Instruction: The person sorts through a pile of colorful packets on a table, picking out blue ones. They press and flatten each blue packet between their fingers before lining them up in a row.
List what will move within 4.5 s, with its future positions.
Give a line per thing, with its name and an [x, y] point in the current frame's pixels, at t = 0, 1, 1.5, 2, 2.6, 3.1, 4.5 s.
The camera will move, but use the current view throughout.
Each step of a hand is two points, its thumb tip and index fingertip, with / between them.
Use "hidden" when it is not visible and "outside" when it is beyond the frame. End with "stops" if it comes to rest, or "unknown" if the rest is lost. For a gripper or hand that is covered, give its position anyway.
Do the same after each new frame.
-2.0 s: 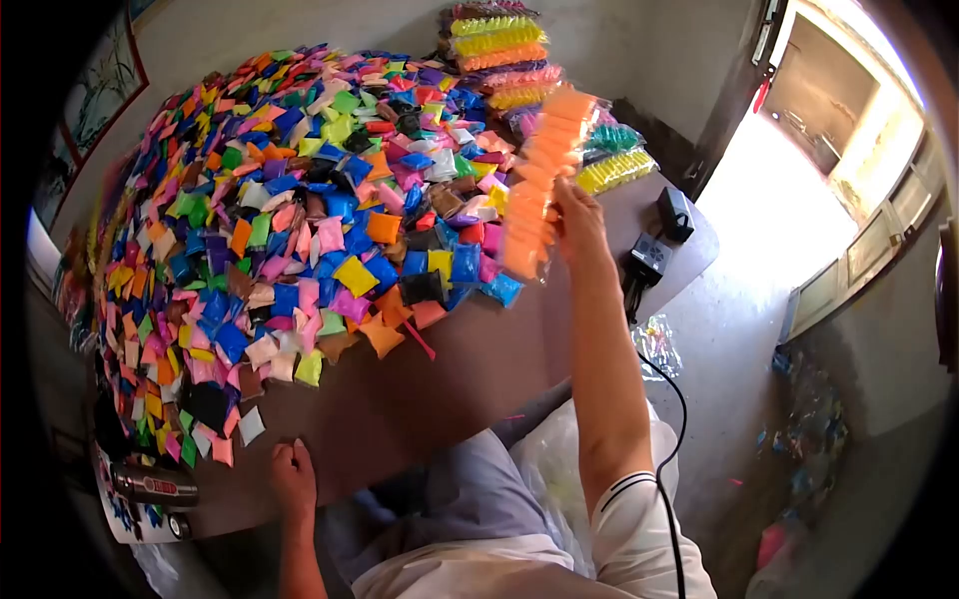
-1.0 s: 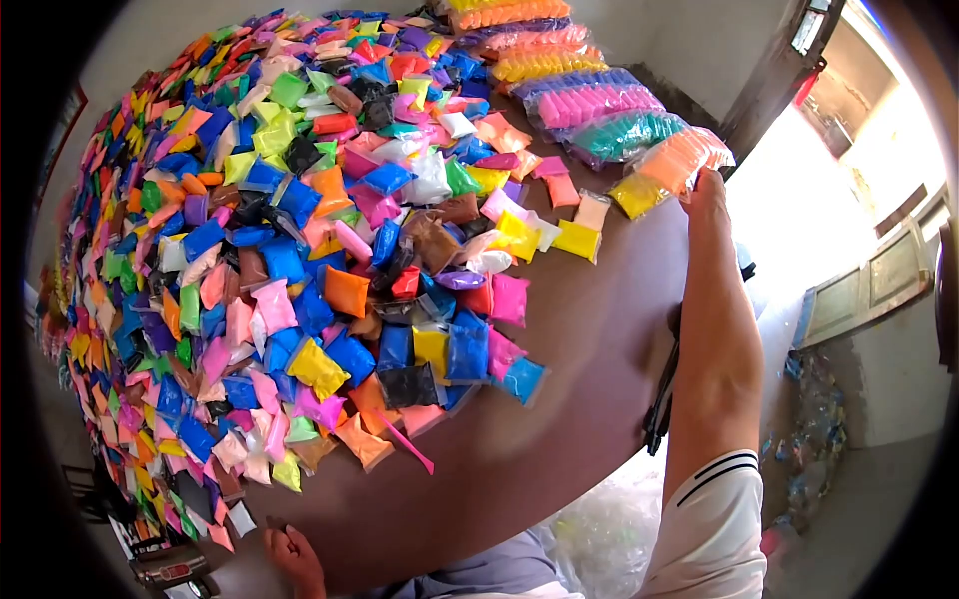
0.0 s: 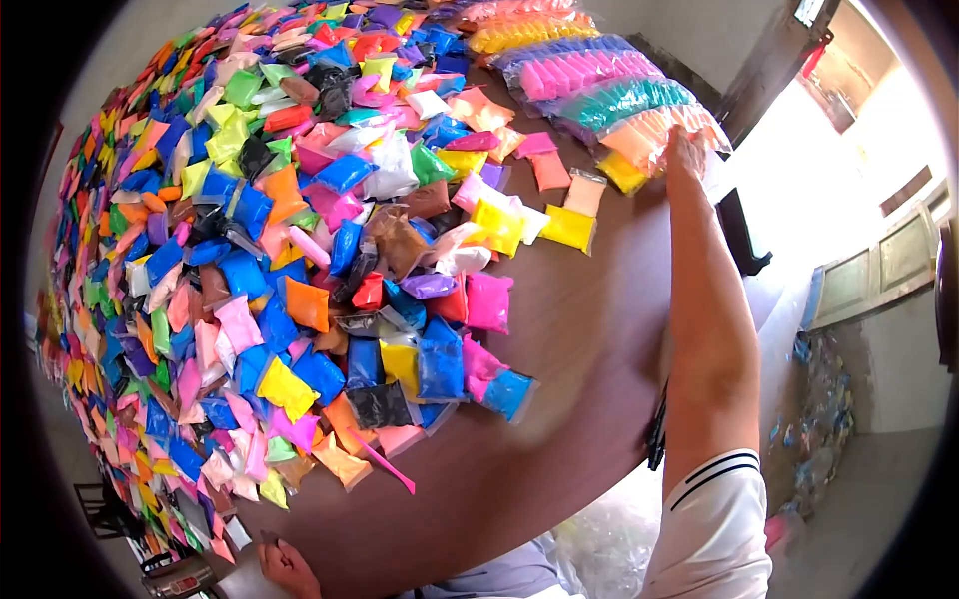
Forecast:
clear bag of orange packets: [659, 136] [662, 141] [674, 151] [658, 141] stops
right hand: [675, 127]/[692, 130] [678, 144]/[684, 141] [690, 143]/[708, 155] [689, 128]/[714, 158] [626, 119]/[649, 106] [713, 100]/[705, 99] [546, 225]/[575, 198]

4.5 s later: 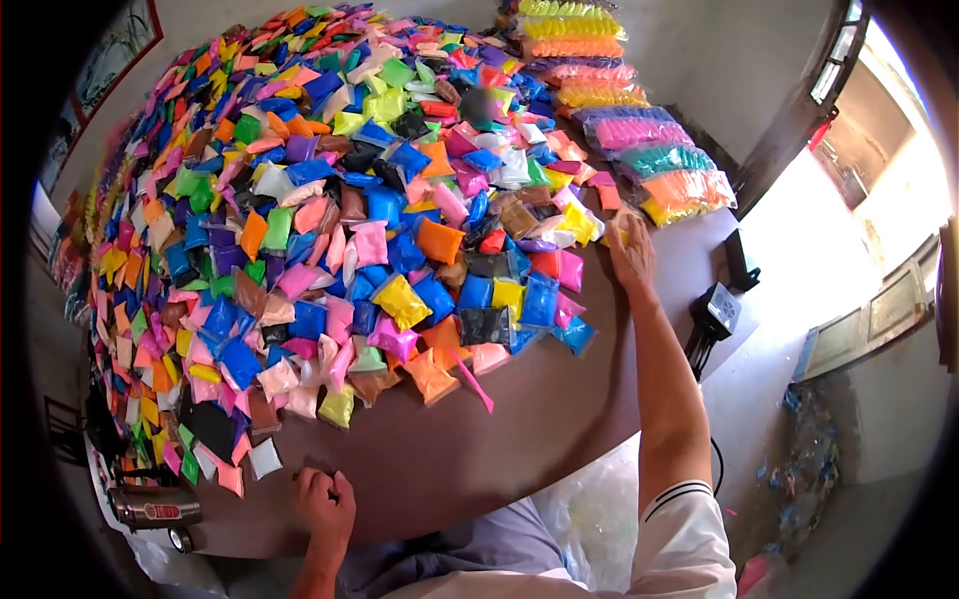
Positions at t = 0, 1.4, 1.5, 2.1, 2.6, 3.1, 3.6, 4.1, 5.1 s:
heap of colorful packets: [337, 217] [352, 243] [351, 236] [310, 215] [315, 238] [307, 245] [303, 249] [297, 236] [288, 246]
right hand: [612, 227]/[630, 215] [560, 132]/[544, 131] [551, 132]/[531, 130] [328, 132]/[350, 114] [551, 168]/[557, 155] [449, 415]/[510, 353] [305, 338]/[319, 276] [287, 288]/[302, 239] [297, 381]/[293, 330]

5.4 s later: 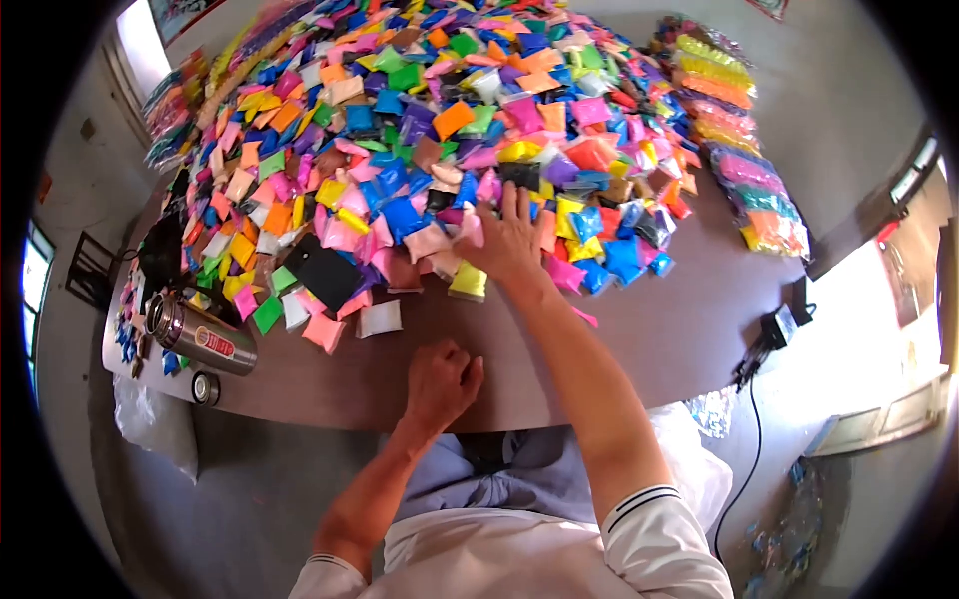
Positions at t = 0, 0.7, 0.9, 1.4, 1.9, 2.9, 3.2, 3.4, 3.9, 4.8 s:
blue packet: [623, 259] [623, 259] [623, 259] [623, 259] [620, 259] [478, 349] [478, 358] [478, 361] [469, 369] [468, 368]
blue packet: [593, 276] [593, 276] [593, 276] [594, 287] [580, 292] stops
left hand: [479, 361]/[466, 369] [477, 361]/[465, 370] [478, 359]/[464, 367] [479, 360]/[466, 368] [476, 361]/[465, 368] [474, 379]/[462, 382] [481, 395]/[461, 391] [480, 401]/[462, 397] [468, 405]/[460, 410] [469, 405]/[461, 410]
right hand: [465, 245]/[484, 199] [624, 303]/[629, 296] [609, 288]/[620, 280] [599, 299]/[613, 297] [624, 259]/[644, 250] [483, 350]/[477, 348] [473, 360]/[472, 357] [473, 363]/[472, 358] [472, 384]/[474, 387] [471, 388]/[466, 382]

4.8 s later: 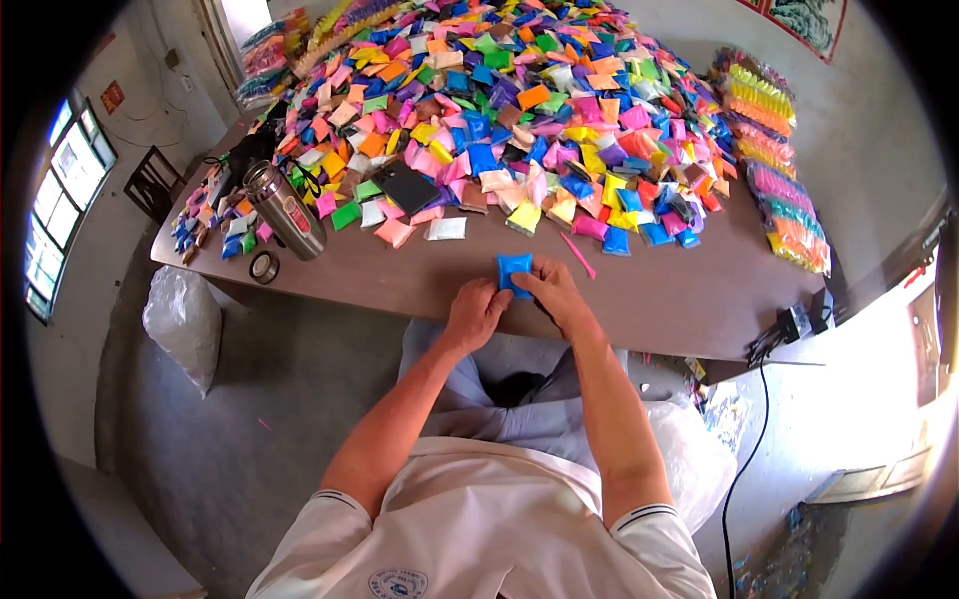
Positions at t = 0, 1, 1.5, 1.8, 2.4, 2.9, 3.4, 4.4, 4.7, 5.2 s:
left hand: [510, 294]/[501, 303] [512, 293]/[505, 303] [509, 294]/[501, 306] [513, 296]/[503, 304] [508, 294]/[500, 308] [506, 293]/[496, 311] [507, 295]/[497, 312] [509, 302]/[500, 315] [507, 301]/[499, 318] [510, 301]/[500, 323]
right hand: [516, 277]/[512, 274] [522, 280]/[510, 273] [513, 283]/[519, 276] [521, 280]/[524, 272] [517, 273]/[517, 278] [518, 269]/[517, 282] [517, 273]/[514, 278] [514, 273]/[515, 289] [531, 268]/[531, 287] [524, 285]/[513, 284]

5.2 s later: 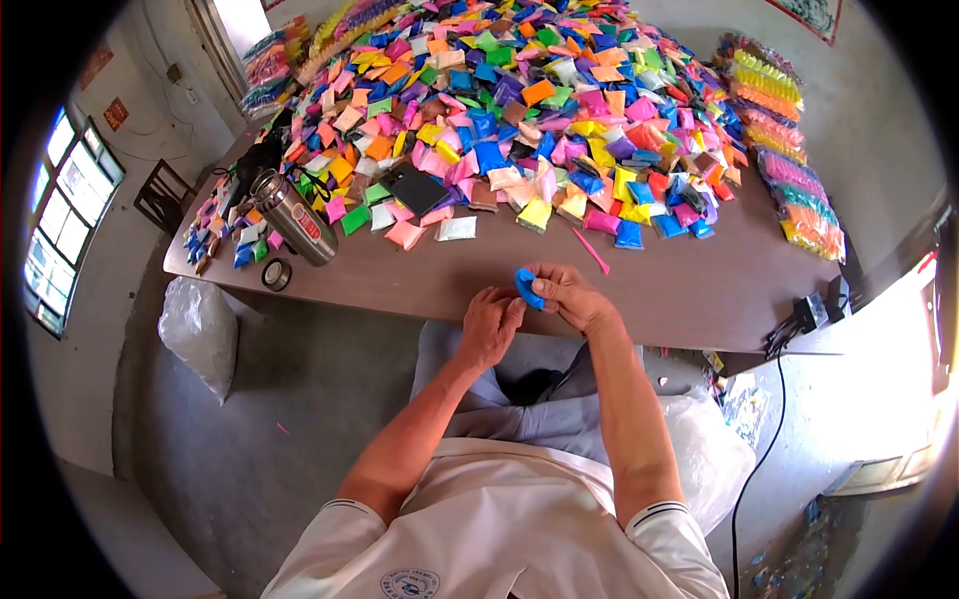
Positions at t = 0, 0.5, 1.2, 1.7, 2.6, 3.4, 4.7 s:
blue packet: [529, 289] [521, 286] [521, 290] [521, 289] [488, 252] stops
blue packet: [629, 234] [629, 234] [629, 234] [629, 234] [629, 234] [629, 234] [628, 279]
left hand: [522, 300]/[513, 322] [524, 305]/[515, 313] [520, 302]/[511, 313] [519, 302]/[510, 310] [517, 325]/[509, 330] [527, 341]/[516, 342] [531, 348]/[517, 352]
right hand: [535, 283]/[525, 282] [514, 287]/[519, 275] [523, 290]/[522, 289] [524, 286]/[519, 276] [495, 246]/[501, 228] [563, 256]/[563, 248] [631, 277]/[636, 281]

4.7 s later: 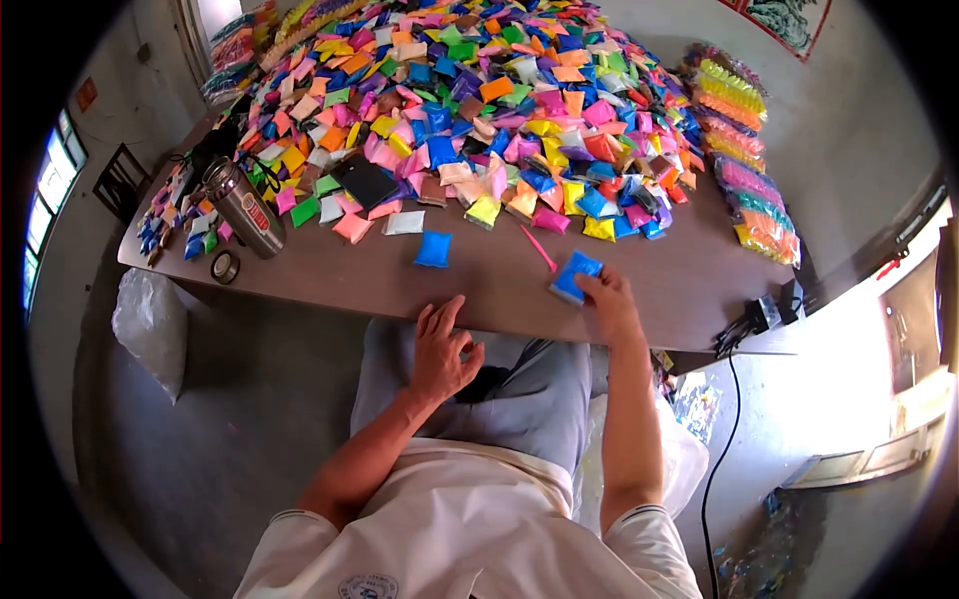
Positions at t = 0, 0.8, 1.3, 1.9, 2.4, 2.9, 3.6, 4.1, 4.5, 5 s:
blue packet: [575, 277] [481, 382] [486, 387] [477, 374] [478, 374] [482, 382] [479, 380] [481, 379] [480, 377] [497, 336]
left hand: [476, 345]/[463, 349] [467, 394]/[466, 406] [469, 399]/[471, 411] [462, 388]/[469, 399] stops
right hand: [579, 275]/[585, 279] [482, 387]/[486, 384] [484, 383]/[482, 387] [477, 384]/[472, 385] [472, 385]/[468, 387] [485, 373]/[480, 375] [476, 387]/[473, 383] [483, 377]/[478, 378] [473, 389]/[471, 391] [501, 347]/[512, 347]

